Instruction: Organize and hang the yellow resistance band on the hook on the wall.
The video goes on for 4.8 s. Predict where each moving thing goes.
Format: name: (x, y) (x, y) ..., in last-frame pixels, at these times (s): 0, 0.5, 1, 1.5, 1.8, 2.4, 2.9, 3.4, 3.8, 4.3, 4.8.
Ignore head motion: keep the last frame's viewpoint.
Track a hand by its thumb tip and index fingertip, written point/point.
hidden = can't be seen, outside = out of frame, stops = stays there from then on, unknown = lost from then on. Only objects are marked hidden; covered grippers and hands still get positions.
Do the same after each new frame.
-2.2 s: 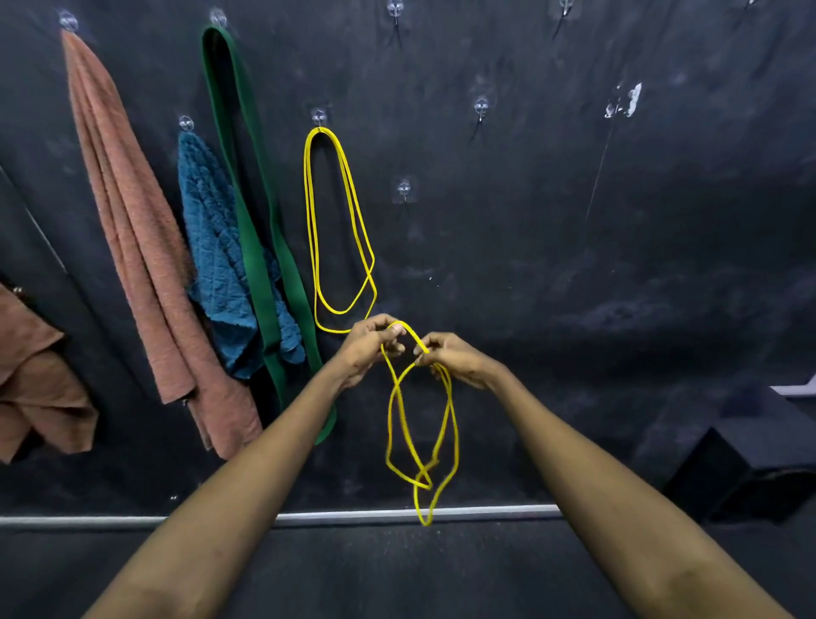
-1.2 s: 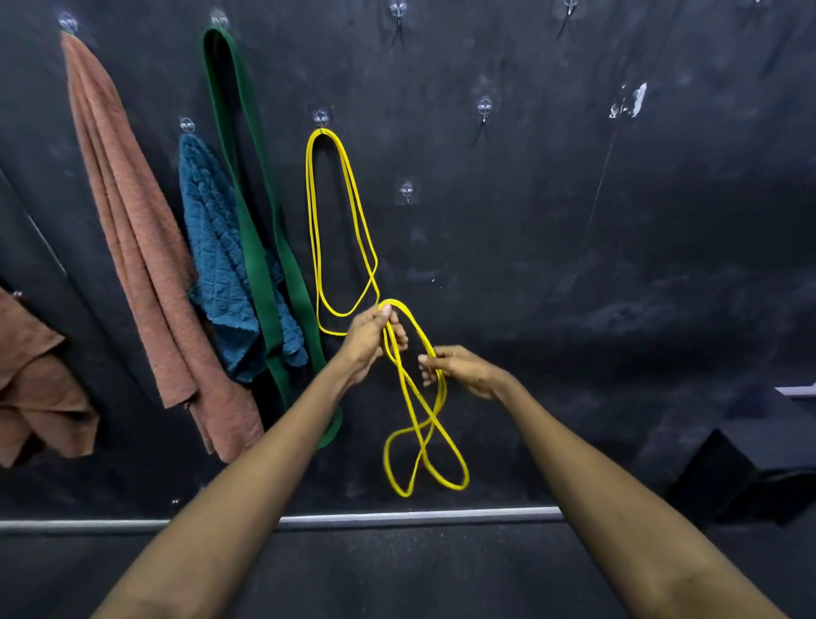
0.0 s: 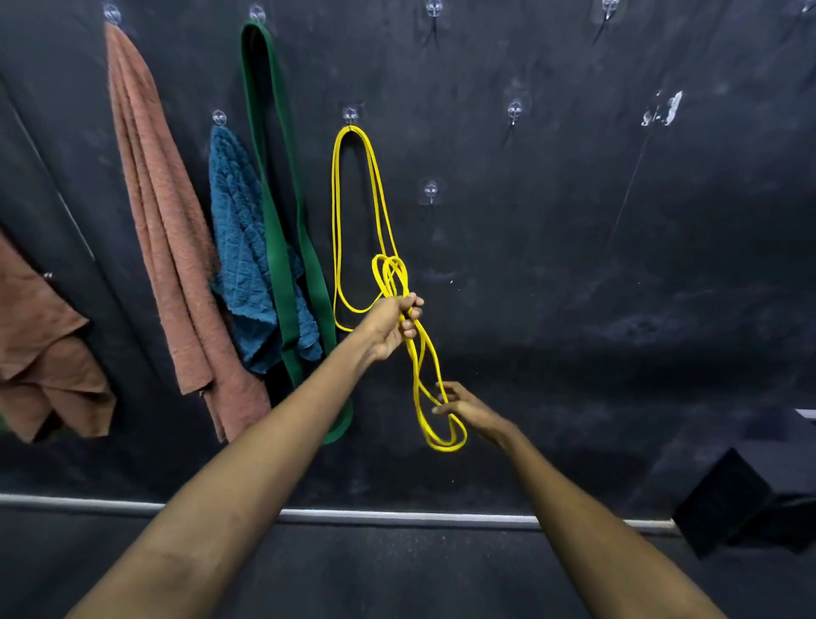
yellow resistance band: (418, 351) (403, 368) (385, 349) (394, 364) (384, 374) (431, 426) (421, 423) (427, 403) (453, 382) (442, 271) (443, 169)
left hand: (411, 300)/(418, 305) (403, 281)/(405, 286) (358, 279)/(361, 282) (369, 293)/(376, 301) (355, 330)/(358, 331) (403, 381)/(401, 349) (414, 339)/(415, 342) (421, 291)/(396, 315) (417, 290)/(412, 293) (423, 166)/(423, 161) (420, 7)/(418, 4)
right hand: (432, 417)/(435, 392) (408, 411)/(399, 410) (410, 382)/(402, 406) (426, 382)/(422, 391) (428, 374)/(435, 388) (411, 361)/(410, 368) (430, 340)/(443, 347) (438, 328)/(436, 329) (454, 282)/(449, 290) (460, 150)/(461, 151) outside

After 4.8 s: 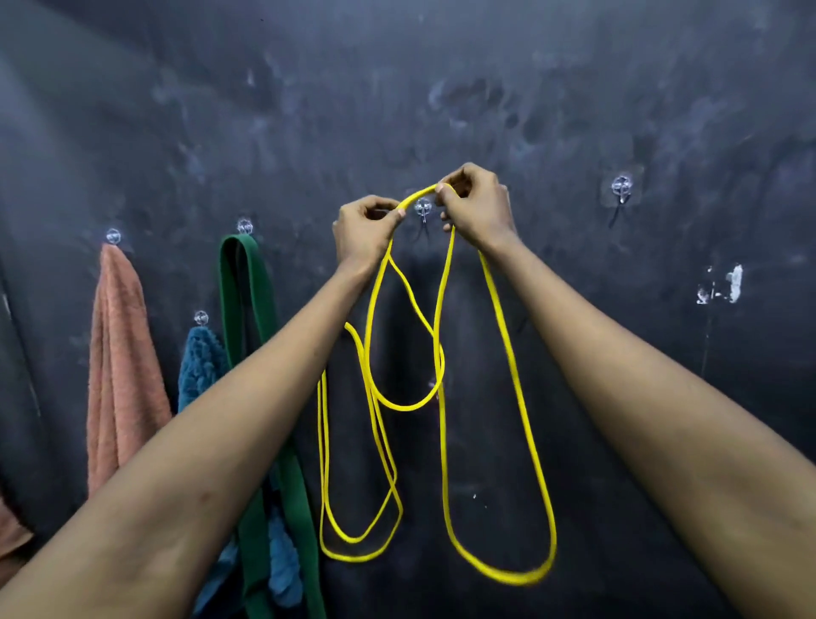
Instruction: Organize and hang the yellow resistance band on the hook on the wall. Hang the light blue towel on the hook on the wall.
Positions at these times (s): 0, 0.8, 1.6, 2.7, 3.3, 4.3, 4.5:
yellow resistance band: (441, 376) (433, 384) (423, 381) (423, 381) hidden hidden hidden
left hand: (402, 212)/(400, 208) (416, 250)/(412, 248) (403, 269)/(392, 250) outside outside unknown
right hand: (445, 189)/(443, 193) (432, 238)/(444, 242) (451, 255)/(454, 257) outside unknown

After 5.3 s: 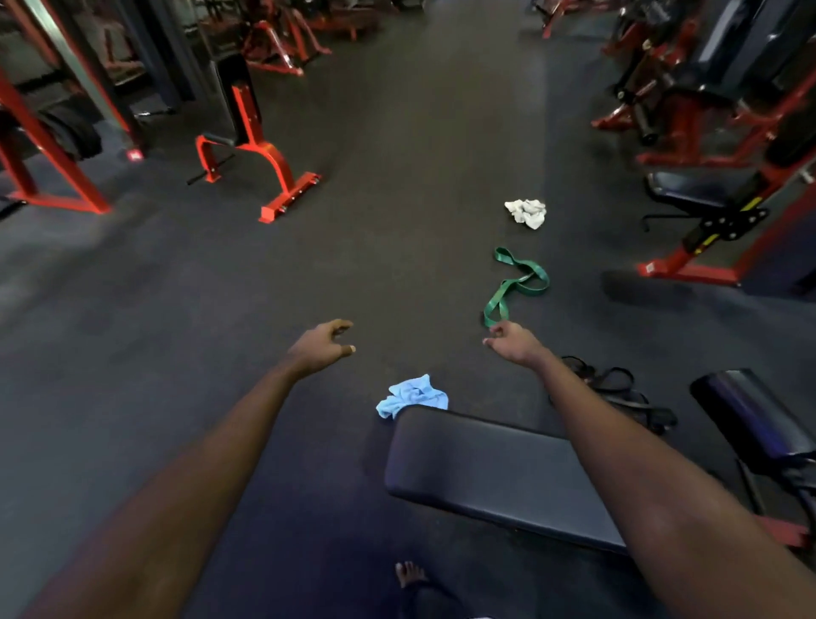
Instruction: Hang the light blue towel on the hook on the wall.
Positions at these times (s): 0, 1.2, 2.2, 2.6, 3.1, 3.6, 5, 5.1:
light blue towel: (412, 397) (412, 397) (416, 408) (417, 395) (420, 336) (429, 259) (272, 396) (253, 430)
left hand: (351, 346)/(348, 324) (377, 271)/(388, 270) (418, 369)/(427, 370) (416, 367)/(424, 368) (432, 315)/(443, 319) (442, 258)/(441, 263) (306, 412)/(313, 415) (285, 473)/(287, 463)
right hand: (483, 339)/(491, 331) (412, 321)/(412, 327) (432, 401)/(443, 407) (441, 395)/(440, 399) (443, 328)/(440, 333) (450, 229)/(449, 233) (278, 430)/(291, 445) (246, 470)/(268, 498)

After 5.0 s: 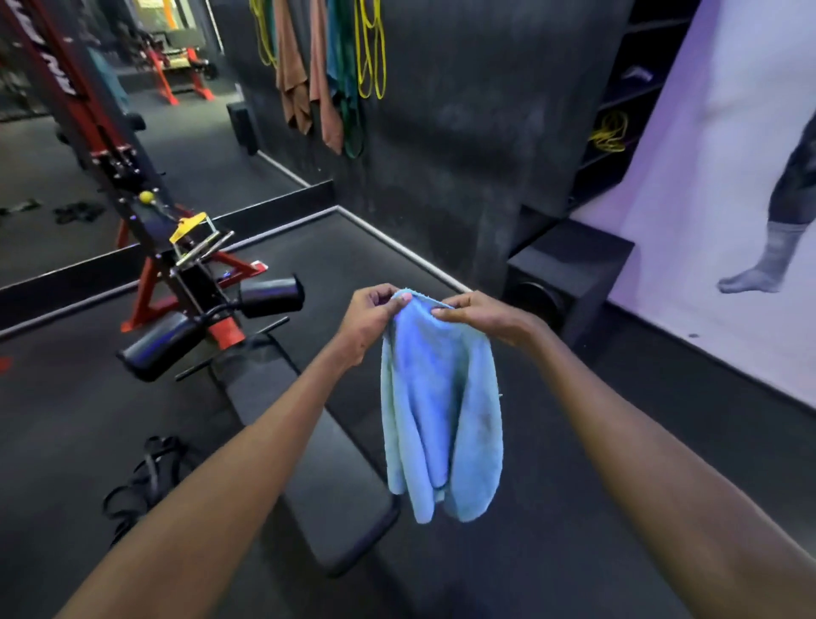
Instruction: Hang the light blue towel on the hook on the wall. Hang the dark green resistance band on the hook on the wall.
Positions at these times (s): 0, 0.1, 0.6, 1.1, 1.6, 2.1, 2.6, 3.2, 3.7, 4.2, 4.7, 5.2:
light blue towel: (440, 402) (458, 364) (467, 232) (431, 144) (416, 104) (386, 73) (382, 58) (381, 47) (382, 55) (383, 57) (383, 57) hidden
left hand: (414, 293)/(412, 306) (435, 258)/(434, 272) (446, 122)/(446, 129) (424, 65)/(420, 64) (399, 25)/(400, 25) (382, 11)/(382, 11) outside/(378, 1) outside (389, 4)/(391, 3) (380, 7)/(382, 11) (410, 49)/(418, 43) (456, 92)/(470, 86)
right hand: (435, 309)/(434, 316) (454, 277)/(451, 281) (465, 116)/(462, 127) (433, 50)/(432, 60) (409, 34)/(409, 33) (391, 10)/(389, 8) outside outside outside (401, 13)/(399, 11) (433, 51)/(437, 53) (454, 109)/(467, 112)

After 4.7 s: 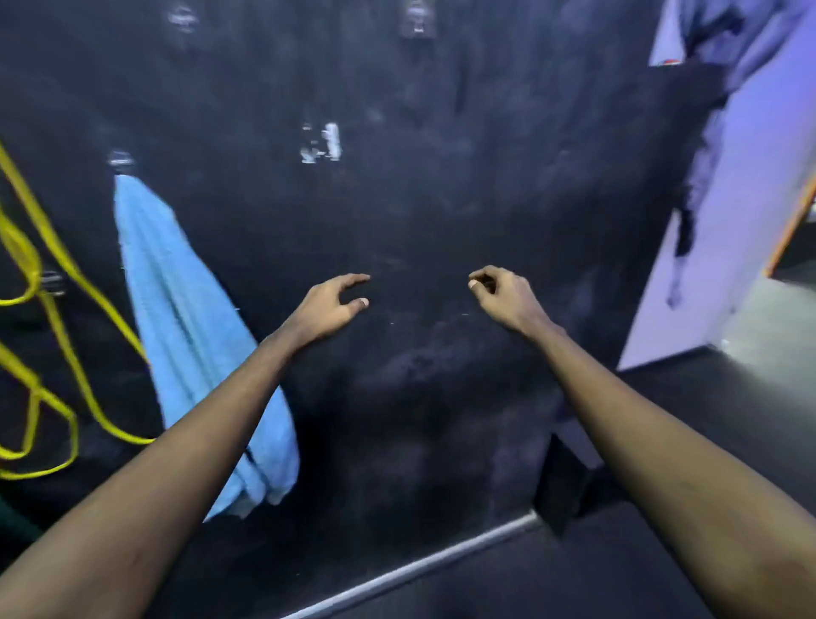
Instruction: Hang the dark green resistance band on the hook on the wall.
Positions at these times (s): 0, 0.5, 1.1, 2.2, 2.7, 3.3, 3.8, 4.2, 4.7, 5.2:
left hand: (362, 303)/(367, 279) (604, 335)/(614, 310) outside outside unknown
right hand: (474, 285)/(469, 283) (811, 380)/outside outside unknown

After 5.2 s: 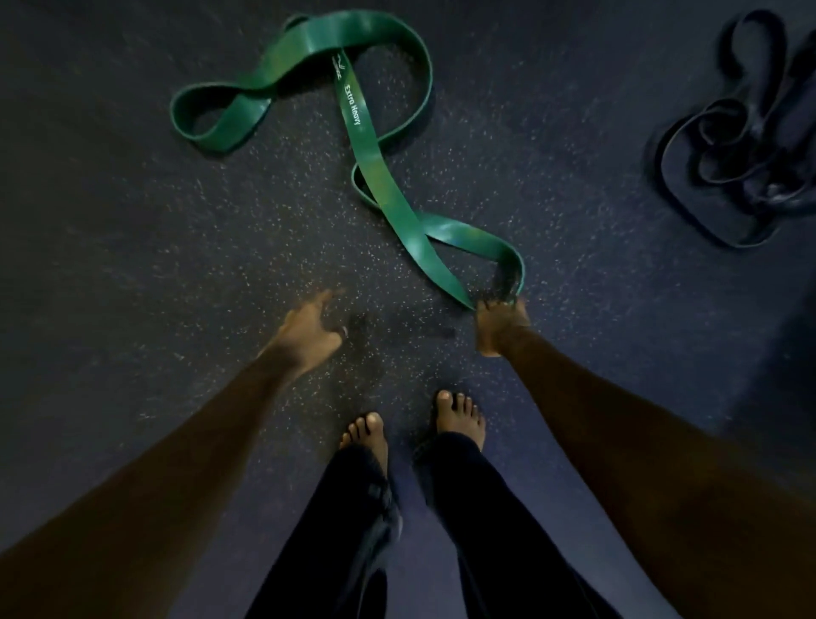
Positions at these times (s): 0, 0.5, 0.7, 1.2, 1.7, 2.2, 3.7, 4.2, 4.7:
dark green resistance band: (366, 153) (358, 93) outside hidden hidden hidden hidden hidden hidden
left hand: (338, 334)/(338, 286) (291, 297)/(286, 202) unknown
right hand: (484, 339)/(486, 307) (449, 316)/(456, 296) unknown

